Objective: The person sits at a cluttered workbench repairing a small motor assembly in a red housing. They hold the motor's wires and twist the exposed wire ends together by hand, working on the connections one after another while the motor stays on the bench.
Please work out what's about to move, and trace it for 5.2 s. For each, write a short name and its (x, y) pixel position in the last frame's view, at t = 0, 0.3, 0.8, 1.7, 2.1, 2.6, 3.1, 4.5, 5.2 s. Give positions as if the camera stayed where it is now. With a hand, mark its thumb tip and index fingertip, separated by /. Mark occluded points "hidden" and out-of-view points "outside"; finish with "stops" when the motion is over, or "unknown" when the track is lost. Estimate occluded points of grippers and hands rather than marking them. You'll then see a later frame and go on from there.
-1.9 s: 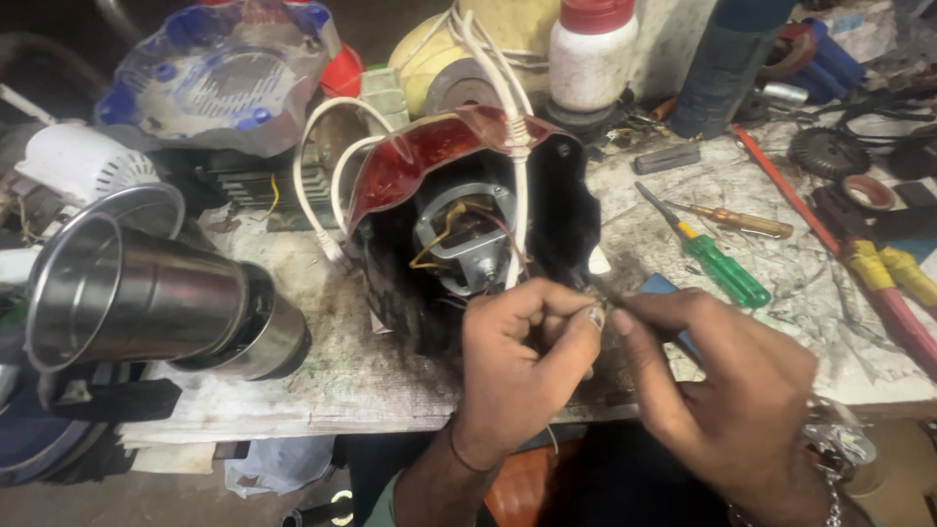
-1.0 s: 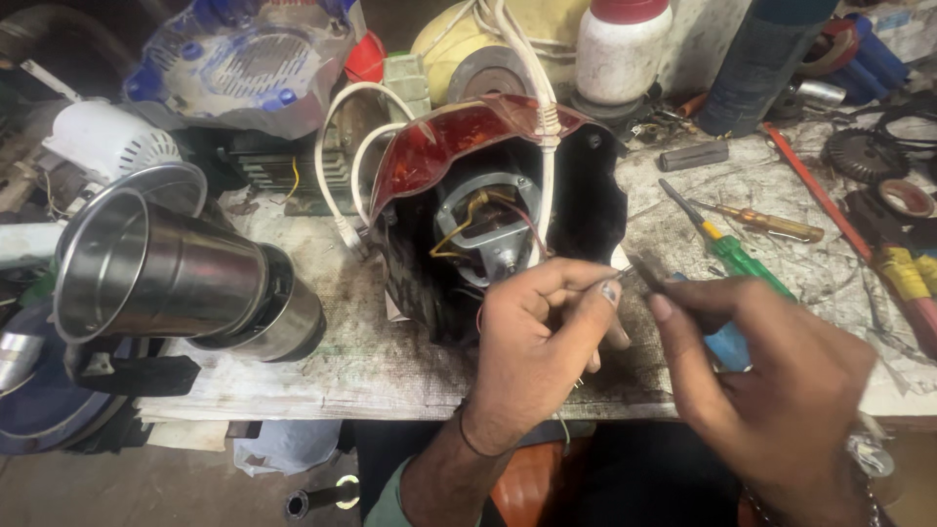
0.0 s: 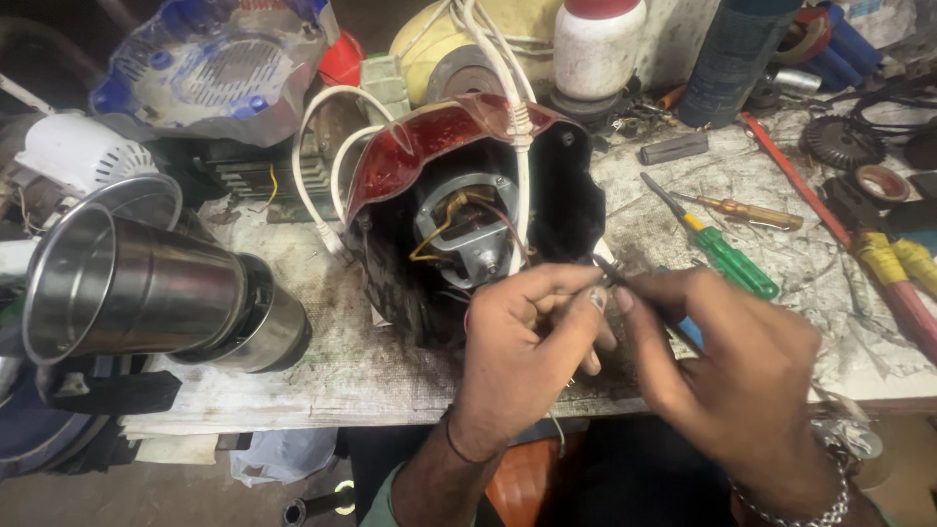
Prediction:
thin dark metal blade: (611, 274) (609, 270) (617, 263) (620, 274) (618, 274) (605, 287) (635, 278) (637, 287) (636, 294)
left hand: (598, 301)/(613, 285) (600, 300)/(612, 285) (600, 298)/(613, 279) (600, 292)/(618, 276) (596, 297)/(615, 265) (595, 301)/(625, 270) (601, 295)/(628, 267) (607, 296)/(627, 255) (604, 301)/(628, 256)
right hand: (627, 300)/(648, 294) (625, 297)/(645, 291) (630, 287)/(651, 280) (629, 288)/(645, 276) (634, 288)/(648, 273) (622, 306)/(637, 295) (645, 288)/(663, 275) (655, 290)/(671, 281) (651, 306)/(669, 291)

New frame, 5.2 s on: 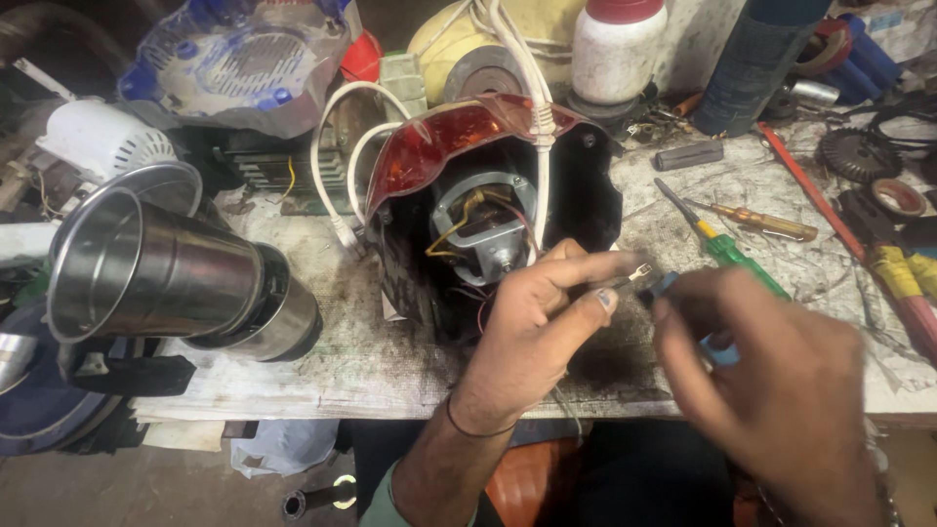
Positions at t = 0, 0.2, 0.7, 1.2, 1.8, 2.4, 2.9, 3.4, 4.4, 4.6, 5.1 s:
thin dark metal blade: (647, 297) (650, 297) (643, 295) (622, 295) (653, 274) (650, 267) (626, 278) (634, 273) (623, 274) (623, 273) (628, 279)
left hand: (614, 303)/(641, 259) (612, 298)/(639, 263) (610, 304)/(637, 263) (615, 306)/(642, 266) (612, 308)/(614, 237) (612, 303)/(601, 233) (610, 302)/(628, 266) (617, 305)/(630, 277) (619, 309)/(629, 290) (620, 310)/(628, 293) (617, 305)/(630, 284)
right hand: (661, 309)/(681, 295) (668, 297)/(689, 278) (659, 306)/(674, 291) (635, 335)/(649, 307) (668, 325)/(684, 310) (668, 309)/(687, 292) (648, 312)/(662, 289) (653, 302)/(667, 288) (649, 304)/(657, 291) stops

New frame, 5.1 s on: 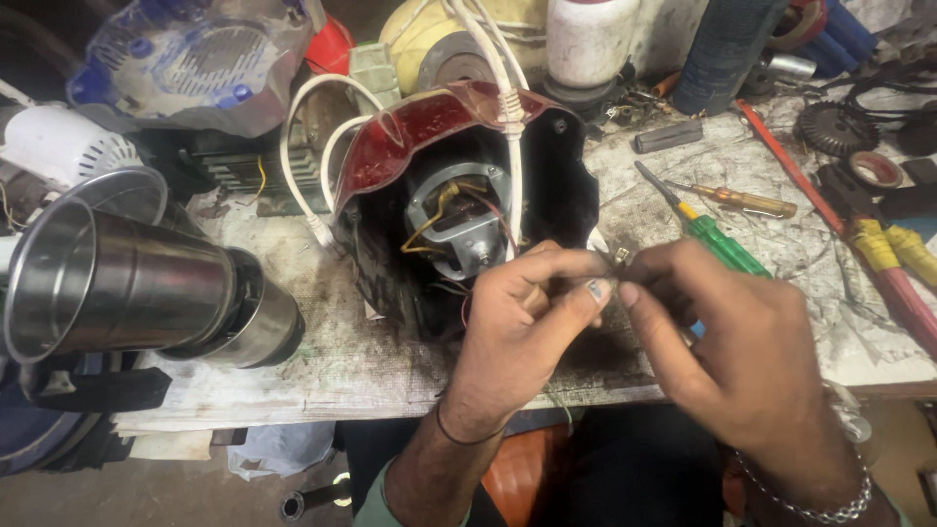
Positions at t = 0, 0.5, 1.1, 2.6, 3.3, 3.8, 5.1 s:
thin dark metal blade: (611, 266) (631, 268) (602, 271) (621, 261) (628, 283) (619, 256) (754, 213)
black wire with metal terminal: (615, 265) (607, 269) (609, 264) (602, 254) (603, 258) (603, 263) (603, 326)
gray-green wire: (561, 405) (561, 405) (561, 405) (561, 405) (561, 405) (561, 405) (522, 337)
left hand: (600, 294)/(613, 271) (597, 288)/(613, 260) (597, 284)/(613, 258) (591, 277)/(603, 256) (592, 281)/(606, 255) (593, 284)/(607, 256) (548, 428)/(543, 424)
right hand: (633, 292)/(640, 277) (642, 276)/(659, 262) (623, 305)/(631, 287) (632, 286)/(651, 270) (640, 276)/(659, 262) (635, 285)/(653, 271) (776, 304)/(785, 291)

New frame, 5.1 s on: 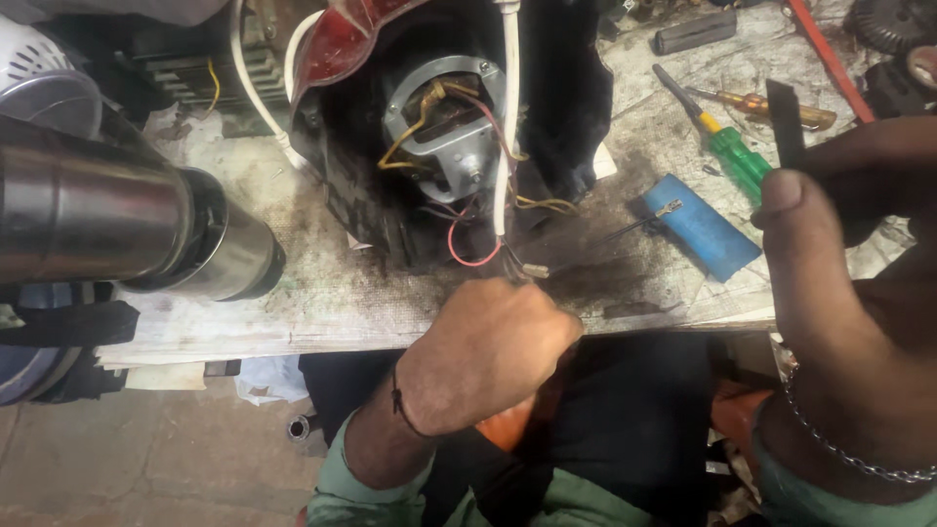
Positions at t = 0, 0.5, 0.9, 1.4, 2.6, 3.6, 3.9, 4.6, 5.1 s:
thin dark metal blade: (786, 124) (764, 177) (614, 218) (577, 217) (601, 200) (605, 206) (605, 202) (588, 222) (626, 198)
gray-green wire: (515, 269) (541, 240) (570, 206) (570, 222) (569, 234) (574, 254) (578, 250) (593, 257) (584, 237)
left hand: (539, 360)/(535, 356) (567, 313)/(571, 292) (549, 225)/(561, 206) (565, 234)/(576, 232) (572, 239)/(571, 235) (574, 270)/(557, 254) (573, 252)/(564, 234) (574, 255)/(588, 225) (578, 250)/(578, 217)
right hand: (796, 231)/(808, 216) (765, 232)/(803, 200) (654, 253)/(671, 236) (601, 236)/(611, 226) (607, 207)/(611, 198) (621, 243)/(616, 189) (625, 241)/(622, 181) (631, 265)/(621, 206) (648, 235)/(633, 158)

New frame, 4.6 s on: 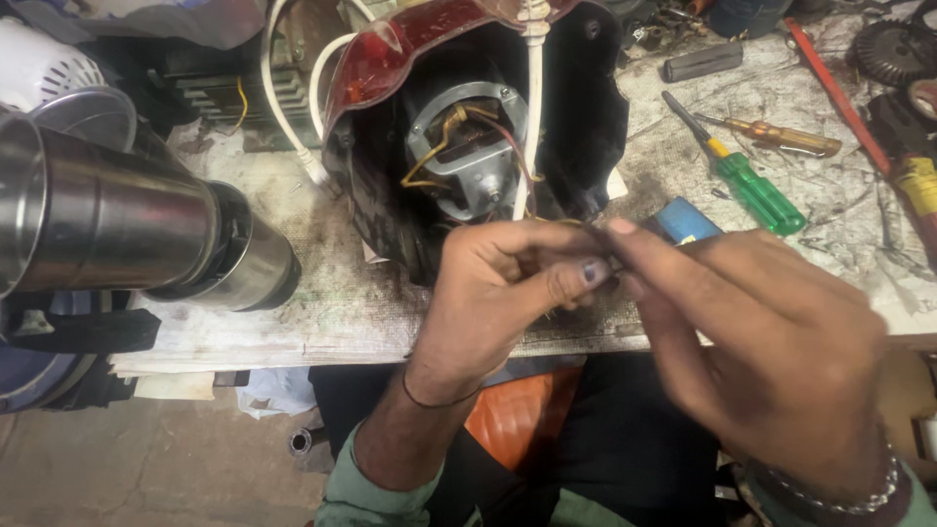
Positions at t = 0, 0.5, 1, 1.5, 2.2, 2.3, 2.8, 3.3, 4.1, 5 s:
thin dark metal blade: (603, 240) (643, 217) (590, 219) (584, 209) (587, 207) (590, 207) (588, 234) (592, 227) (603, 202) (649, 208)
gray-green wire: (608, 274) (599, 254) (592, 244) (585, 241) (586, 232) (588, 233) (581, 240) (584, 240) (592, 235) (614, 253)
left hand: (588, 272)/(602, 243) (592, 267)/(592, 234) (580, 256)/(592, 221) (569, 254)/(578, 230) (570, 256)/(579, 223) (572, 255)/(581, 220) (563, 255)/(582, 221) (566, 259)/(582, 226) (576, 253)/(589, 221) (601, 263)/(609, 227)
right hand: (645, 283)/(637, 225) (663, 254)/(650, 179) (622, 257)/(609, 196) (614, 251)/(609, 193) (622, 250)/(621, 193) (623, 257)/(621, 196) (609, 261)/(596, 208) (616, 258)/(604, 198) (631, 250)/(631, 192) (631, 271)/(641, 244)

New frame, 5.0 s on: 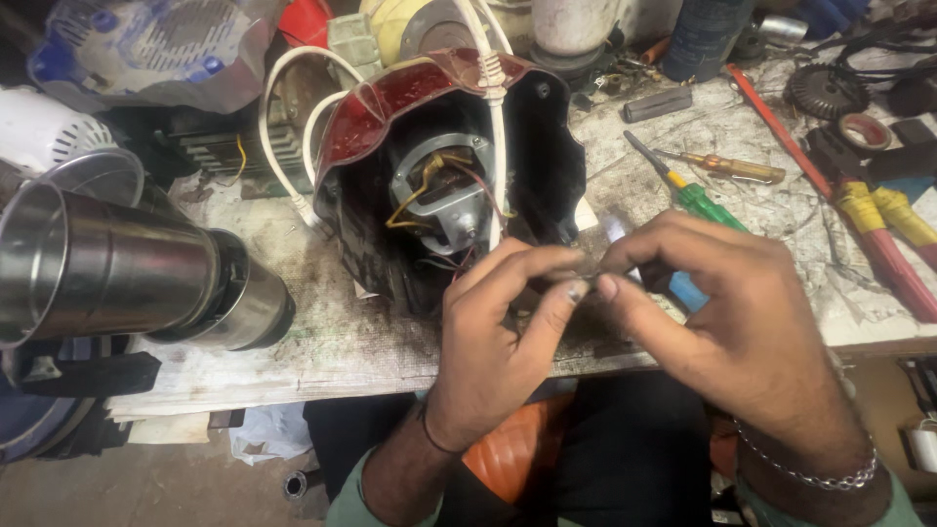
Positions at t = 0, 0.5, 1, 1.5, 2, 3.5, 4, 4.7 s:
thin dark metal blade: (616, 234) (656, 207) (659, 337) (677, 326) (663, 298) (620, 349) (620, 307) (620, 241)
gray-green wire: (589, 277) (578, 288) (557, 331) (615, 318) (610, 301) (541, 337) (531, 332) (562, 314)
red wire: hidden hidden hidden (454, 291) (454, 291) (487, 306) (503, 301) (530, 298)
left hand: (576, 287)/(581, 253) (503, 285)/(542, 235) (519, 284)/(551, 244) (598, 323)/(611, 297) (597, 313)/(602, 294) (469, 289)/(485, 261) (497, 300)/(502, 279) (513, 304)/(521, 275)
right hand: (605, 293)/(613, 268) (650, 269)/(647, 253) (644, 359)/(639, 344) (647, 349)/(649, 314) (637, 326)/(642, 306) (605, 364)/(599, 336) (570, 353)/(586, 329) (581, 293)/(609, 276)

